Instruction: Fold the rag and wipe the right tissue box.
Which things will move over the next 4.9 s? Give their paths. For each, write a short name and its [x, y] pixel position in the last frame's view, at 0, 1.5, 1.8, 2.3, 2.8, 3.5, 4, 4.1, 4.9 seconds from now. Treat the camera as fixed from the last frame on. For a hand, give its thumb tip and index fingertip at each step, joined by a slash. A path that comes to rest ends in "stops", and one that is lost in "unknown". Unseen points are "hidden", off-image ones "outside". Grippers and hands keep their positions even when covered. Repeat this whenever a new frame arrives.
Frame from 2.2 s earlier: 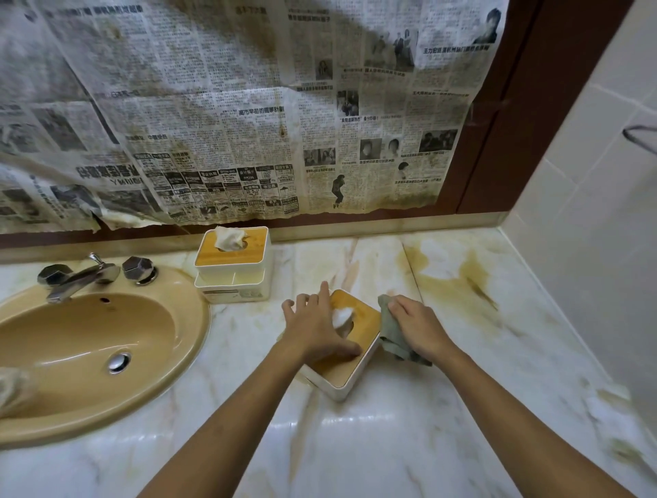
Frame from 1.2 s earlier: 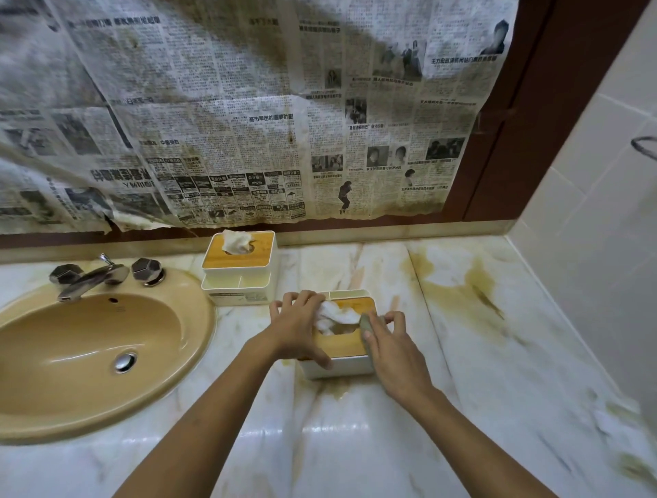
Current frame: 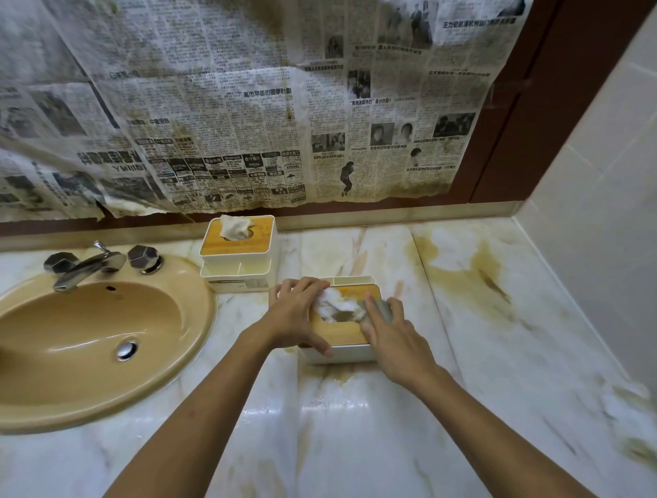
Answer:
gray-green rag: [380, 312] [402, 324] [380, 316] [356, 316] [358, 313] [381, 329] [385, 268] [396, 253] [427, 252]
left hand: [337, 356]/[330, 282] [361, 301]/[339, 299] [320, 284]/[313, 292] [323, 298]/[310, 277] [322, 297]/[309, 275] [322, 294]/[308, 274] [382, 254]/[382, 248] [382, 245]/[376, 247] [403, 246]/[414, 224]
right hand: [366, 321]/[369, 292] [392, 287]/[383, 294] [382, 284]/[371, 283] [349, 306]/[354, 280] [349, 318]/[359, 286] [375, 309]/[367, 290] [395, 248]/[381, 230] [409, 238]/[390, 217] [442, 214]/[426, 188]

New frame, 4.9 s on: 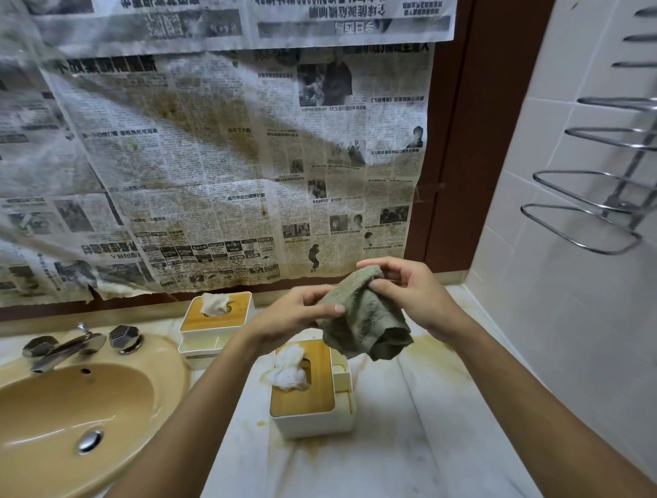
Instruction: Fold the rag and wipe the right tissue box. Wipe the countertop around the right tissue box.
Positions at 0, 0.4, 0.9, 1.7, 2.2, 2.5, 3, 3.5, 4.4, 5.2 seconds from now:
gray-green rag: [364, 314] [367, 334] [396, 364] [427, 381] [454, 359] [431, 320] [398, 338] [451, 367] [416, 369] [395, 432]
left hand: [345, 310]/[355, 292] [367, 327]/[366, 312] [385, 344]/[377, 341] [371, 324]/[366, 309] [368, 331]/[363, 311] [368, 331]/[363, 311] [361, 330]/[362, 309] [361, 334]/[362, 311] [361, 316]/[362, 314] [290, 351]/[278, 333]
right hand: [372, 283]/[358, 265] [399, 293]/[385, 288] [432, 329]/[421, 326] [425, 374]/[440, 350] [429, 337]/[456, 328] [412, 306]/[421, 295] [381, 332]/[377, 314] [429, 354]/[430, 332] [395, 364]/[393, 340] [342, 331]/[335, 321]

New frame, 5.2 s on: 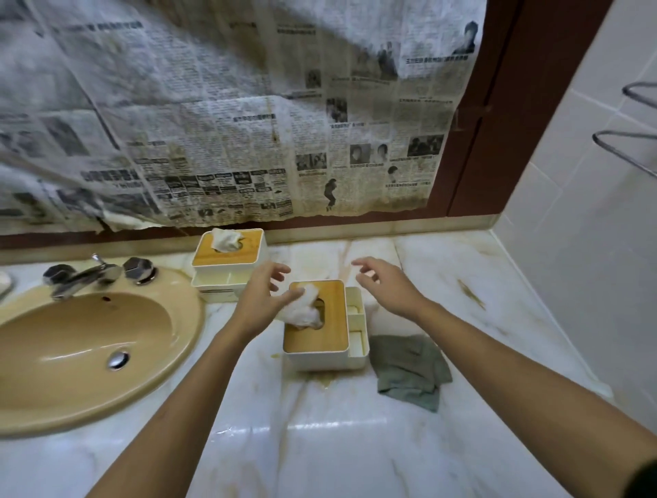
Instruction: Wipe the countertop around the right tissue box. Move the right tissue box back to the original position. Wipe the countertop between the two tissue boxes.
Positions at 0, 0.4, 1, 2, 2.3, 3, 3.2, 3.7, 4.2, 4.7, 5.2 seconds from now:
white tissue box with bamboo lid: [323, 325] [323, 325] [324, 304] [434, 243] stops
gray-green rag: [410, 370] [410, 370] [410, 370] [410, 370] [410, 370] [410, 370] [408, 365] [387, 316] [313, 323] [331, 375] [338, 405]
left hand: [304, 291]/[291, 273] [305, 362]/[284, 342] [284, 291]/[290, 309] [401, 238]/[406, 234] [401, 240]/[411, 236] [322, 285]/[328, 284] [256, 320]/[265, 310] [237, 346]/[239, 329] [236, 345]/[239, 329] [236, 347]/[240, 326] [275, 372]/[277, 351]
right hand: [358, 273]/[351, 263] [332, 279]/[327, 278] [356, 279]/[355, 289] [469, 237]/[462, 233] [470, 238]/[465, 233] [413, 307]/[406, 302] [384, 367]/[376, 345] [358, 317]/[369, 290] [289, 340]/[282, 316] [313, 396]/[296, 372] [345, 376]/[330, 358]

